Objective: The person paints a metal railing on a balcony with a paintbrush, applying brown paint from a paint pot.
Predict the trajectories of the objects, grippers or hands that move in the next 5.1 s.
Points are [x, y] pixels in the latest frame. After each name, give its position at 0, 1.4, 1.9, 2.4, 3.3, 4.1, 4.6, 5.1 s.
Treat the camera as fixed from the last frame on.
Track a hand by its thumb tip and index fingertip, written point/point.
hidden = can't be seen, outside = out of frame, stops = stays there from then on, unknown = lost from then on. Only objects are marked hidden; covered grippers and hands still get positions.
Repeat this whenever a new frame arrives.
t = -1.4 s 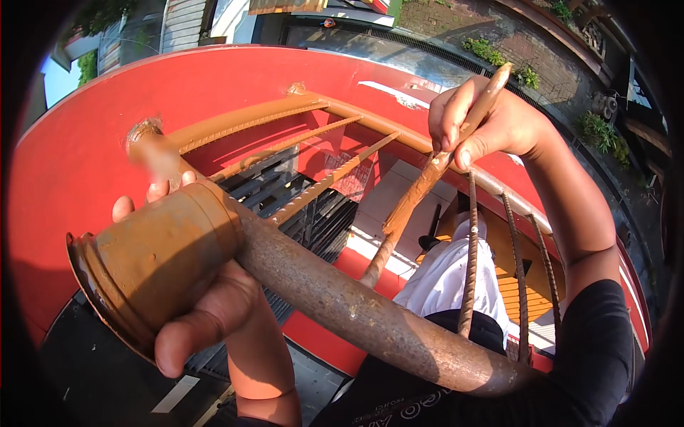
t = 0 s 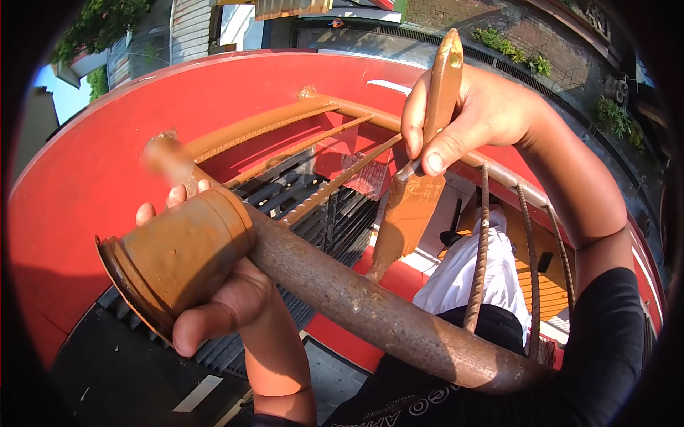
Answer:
wooden-handled paintbrush: [425, 160] [475, 109] [463, 121] [467, 129] [474, 126] [464, 177] [457, 153] [456, 159]
left hand: [168, 346]/[139, 208] [175, 368]/[138, 210] [172, 351]/[135, 215] stops
right hand: [428, 186]/[415, 151] [468, 108]/[473, 106] [461, 117]/[463, 114] [464, 139]/[465, 126] [479, 135]/[476, 123] [485, 214]/[473, 174] [472, 169]/[465, 142] [471, 174]/[460, 146]

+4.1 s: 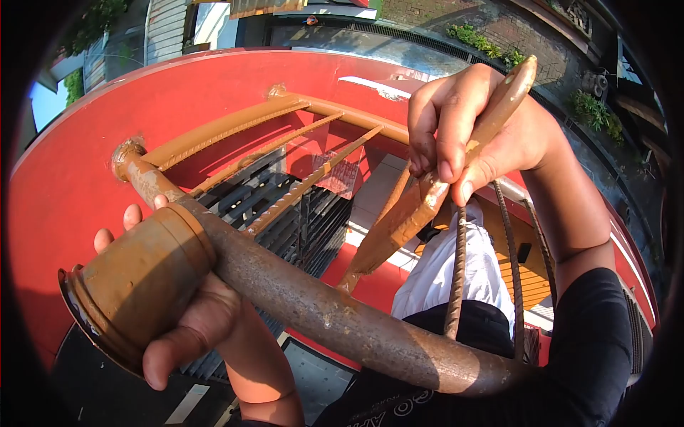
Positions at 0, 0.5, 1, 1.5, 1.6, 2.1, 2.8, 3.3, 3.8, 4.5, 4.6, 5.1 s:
wooden-handled paintbrush: [440, 179] [431, 151] [430, 159] [446, 124] [454, 118] [449, 108] [440, 104] [467, 108] [464, 123] [490, 133] [472, 125] [513, 131]
left hand: [141, 385]/[96, 235] [141, 386]/[96, 237] [143, 385]/[96, 239] [145, 382]/[98, 236] [143, 383]/[97, 237] [145, 385]/[97, 238] [146, 381]/[98, 235] [155, 395]/[101, 233] [148, 384]/[100, 235] stops
right hand: [463, 219]/[449, 176] [448, 169]/[441, 140] [448, 174]/[435, 144] [450, 127]/[447, 118] [454, 123]/[452, 115] [443, 110]/[447, 106] [434, 104]/[441, 107] [461, 104]/[466, 110] [465, 125]/[468, 123] [493, 135]/[495, 137] [474, 126]/[477, 128] [509, 128]/[516, 130]

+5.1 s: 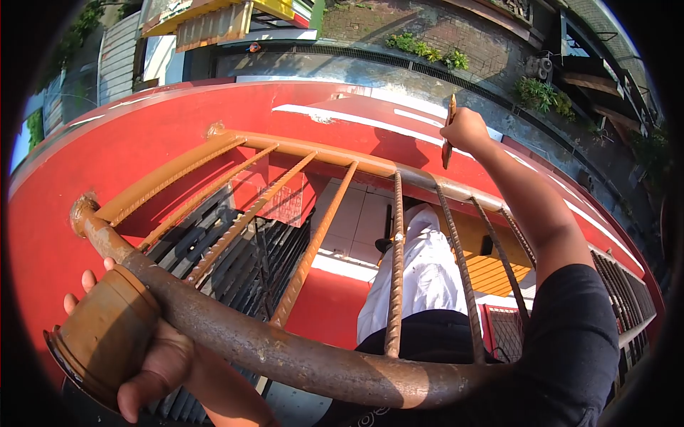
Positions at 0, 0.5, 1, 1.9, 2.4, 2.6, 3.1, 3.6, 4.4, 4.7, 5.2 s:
brown plastic paint pot: [104, 334] [108, 335] [95, 364] outside outside outside outside outside [329, 386] [323, 379] [324, 374]
wooden-handled paintbrush: [449, 132] [472, 122] hidden outside outside outside outside outside [395, 235] [400, 213] [386, 214]
left hand: [123, 415]/[68, 297] [123, 397]/[72, 278] [108, 382]/[70, 352] outside outside outside outside outside [360, 385]/[311, 375] [356, 379]/[306, 369] [352, 377]/[315, 358]
right hand: [444, 131]/[452, 132] [468, 122]/[477, 117] unknown

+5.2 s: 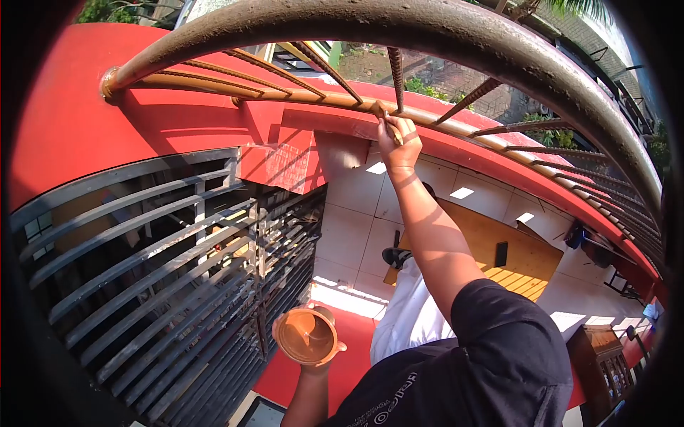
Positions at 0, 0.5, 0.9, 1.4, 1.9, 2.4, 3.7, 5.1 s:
brown plastic paint pot: [307, 335] [307, 332] [305, 335] [311, 330] [317, 329] [319, 330] [324, 355] [283, 413]
wooden-handled paintbrush: [390, 124] [390, 131] [406, 148] [423, 152] [427, 127] [427, 124] [371, 237] outside
left hand: [349, 345]/[297, 308] [346, 345]/[298, 305] [345, 349]/[287, 310] [351, 345]/[291, 304] [355, 346]/[301, 301] [361, 347]/[301, 301] [365, 364]/[307, 339] [316, 419]/[251, 408]
right hand: [383, 122]/[389, 119] [385, 130]/[390, 128] [402, 147]/[404, 146] [418, 149]/[423, 149] [423, 123]/[429, 123] [420, 119]/[427, 119] [359, 242]/[369, 231] outside

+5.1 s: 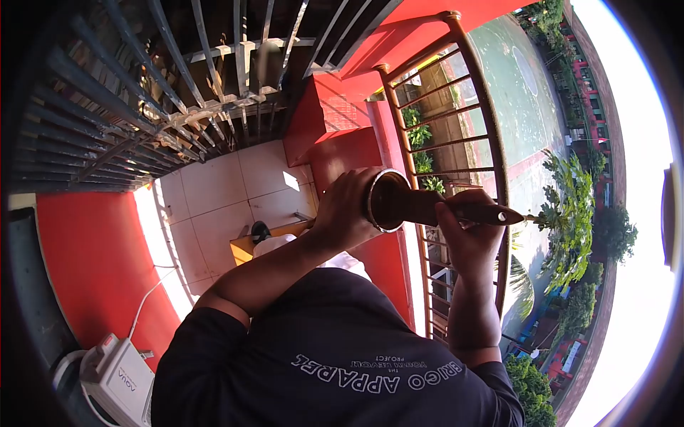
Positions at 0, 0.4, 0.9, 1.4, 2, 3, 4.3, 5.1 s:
brown plastic paint pot: [386, 201] [402, 193] [397, 168] [339, 179] [331, 183] [327, 183] [308, 183] [309, 188]
wooden-handled paintbrush: [449, 210] [477, 208] [478, 187] [479, 155] [471, 157] [474, 153] [465, 115] [460, 120]
left hand: [396, 229]/[383, 169] [411, 221]/[398, 163] [410, 196]/[392, 139] [351, 205]/[334, 157] [339, 205]/[331, 162] [336, 206]/[326, 164] [320, 202]/[307, 163] [322, 208]/[306, 167]
right hand: [440, 207]/[450, 201] [472, 205]/[483, 199] [482, 186]/[487, 188] [479, 152]/[479, 153] [470, 154]/[472, 153] [473, 147]/[477, 148] [460, 122]/[461, 118] [459, 125]/[457, 121]

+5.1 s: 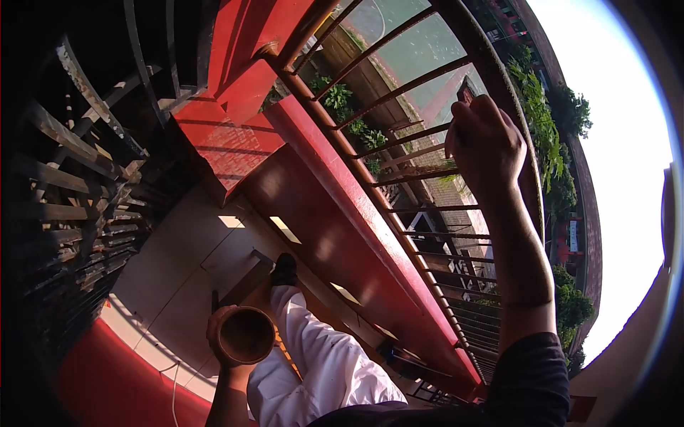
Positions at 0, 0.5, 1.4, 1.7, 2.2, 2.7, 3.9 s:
brown plastic paint pot: [246, 335] [245, 334] [240, 336] [246, 336] [251, 333] [250, 333] [261, 337]
wooden-handled paintbrush: [461, 110] [425, 74] [408, 45] [422, 49] [441, 19] outside [444, 176]
left hand: [280, 347]/[221, 309] [278, 341]/[231, 313] [272, 346]/[222, 317] [277, 346]/[229, 317] [278, 345]/[236, 314] [281, 345]/[235, 312] [289, 344]/[243, 316]
right hand: [461, 122]/[458, 115] [431, 64]/[429, 58] [417, 37]/[407, 31] [427, 43]/[425, 39] [440, 17]/[430, 11] outside [444, 183]/[439, 171]

